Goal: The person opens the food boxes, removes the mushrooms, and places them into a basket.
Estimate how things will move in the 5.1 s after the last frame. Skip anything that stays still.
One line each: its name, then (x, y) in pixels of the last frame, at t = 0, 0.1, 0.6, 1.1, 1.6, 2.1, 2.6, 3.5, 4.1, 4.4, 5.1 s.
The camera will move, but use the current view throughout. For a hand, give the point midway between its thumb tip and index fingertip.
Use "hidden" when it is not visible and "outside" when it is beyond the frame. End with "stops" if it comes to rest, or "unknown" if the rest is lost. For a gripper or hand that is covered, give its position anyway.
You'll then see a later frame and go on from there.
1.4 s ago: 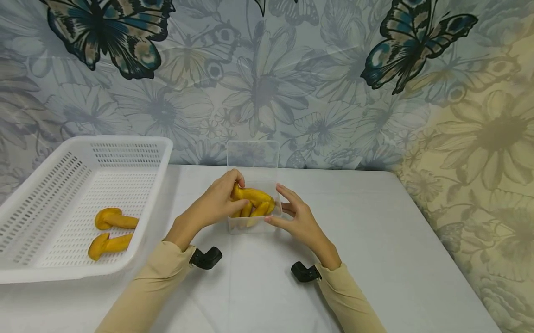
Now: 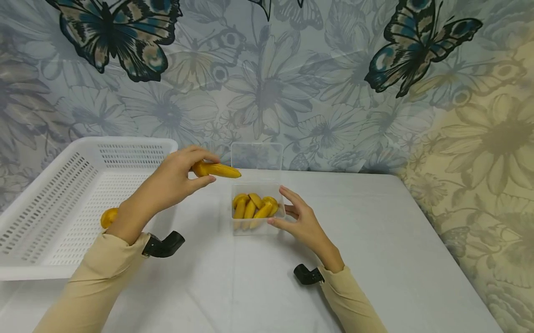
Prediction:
yellow mushroom: (217, 170) (207, 168) (163, 168) (138, 169) (133, 182) (132, 198) (142, 200) stops
left hand: (222, 172) (212, 171) (168, 169) (144, 170) (140, 183) (142, 200) (145, 197) (186, 174) (231, 187) (248, 193) (263, 202)

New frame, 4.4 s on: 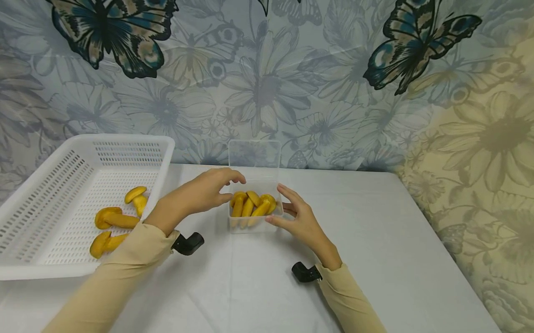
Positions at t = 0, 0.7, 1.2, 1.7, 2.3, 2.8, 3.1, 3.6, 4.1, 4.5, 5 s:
yellow mushroom: (249, 205) (249, 205) (249, 205) (252, 204) (252, 205) (249, 202) (253, 202) (258, 207) (259, 204) (256, 196) (235, 189)
left hand: (245, 191) (261, 201) (263, 203) (262, 200) (263, 201) (262, 193) (265, 196) (271, 208) (272, 206) (266, 195) (247, 183)

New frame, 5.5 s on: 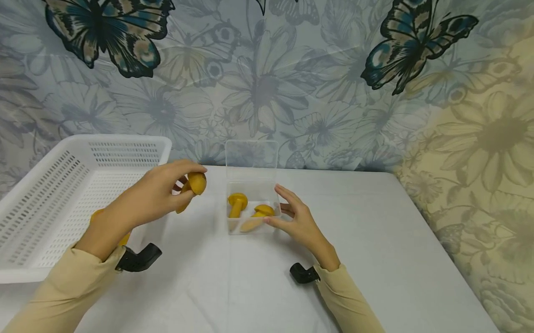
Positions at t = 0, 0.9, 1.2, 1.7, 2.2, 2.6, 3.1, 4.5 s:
yellow mushroom: (192, 188) (122, 194) (113, 209) (114, 228) (127, 229) stops
left hand: (204, 181) (134, 191) (127, 203) (125, 221) (129, 221) (135, 218) (168, 213) (246, 199)

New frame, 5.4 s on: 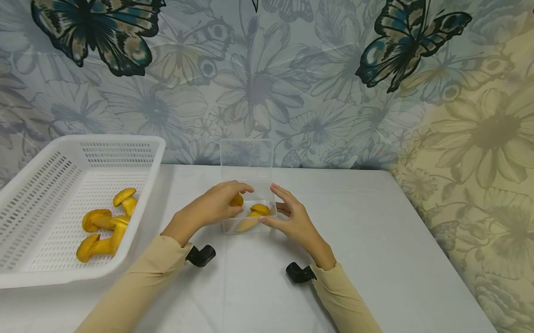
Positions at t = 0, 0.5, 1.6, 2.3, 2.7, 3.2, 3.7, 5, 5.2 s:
yellow mushroom: (236, 202) (238, 202) (246, 208) (245, 201) (235, 196) (225, 196) (206, 200) (108, 192) (95, 201)
left hand: (255, 200) (255, 201) (259, 209) (258, 198) (249, 188) (238, 188) (217, 194) (111, 184) (103, 193)

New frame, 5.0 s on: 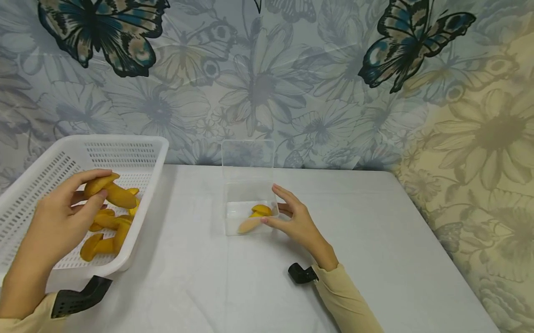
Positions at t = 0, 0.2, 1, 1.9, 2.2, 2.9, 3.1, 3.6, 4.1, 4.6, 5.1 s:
yellow mushroom: (112, 191) (98, 199) (98, 233) (103, 230) stops
left hand: (114, 183) (107, 192) (102, 221) (108, 211) (133, 209) (183, 211) (195, 208) (225, 198) (252, 194) (268, 198) (273, 202)

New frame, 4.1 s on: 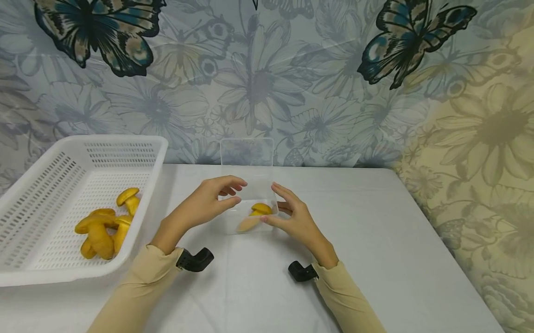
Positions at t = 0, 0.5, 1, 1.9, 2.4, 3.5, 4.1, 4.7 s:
yellow mushroom: (256, 214) (256, 214) (256, 214) (260, 211) (257, 204) (241, 195) (219, 197) (170, 196)
left hand: (250, 193) (267, 197) (273, 201) (276, 210) (272, 201) (254, 190) (229, 190) (175, 192)

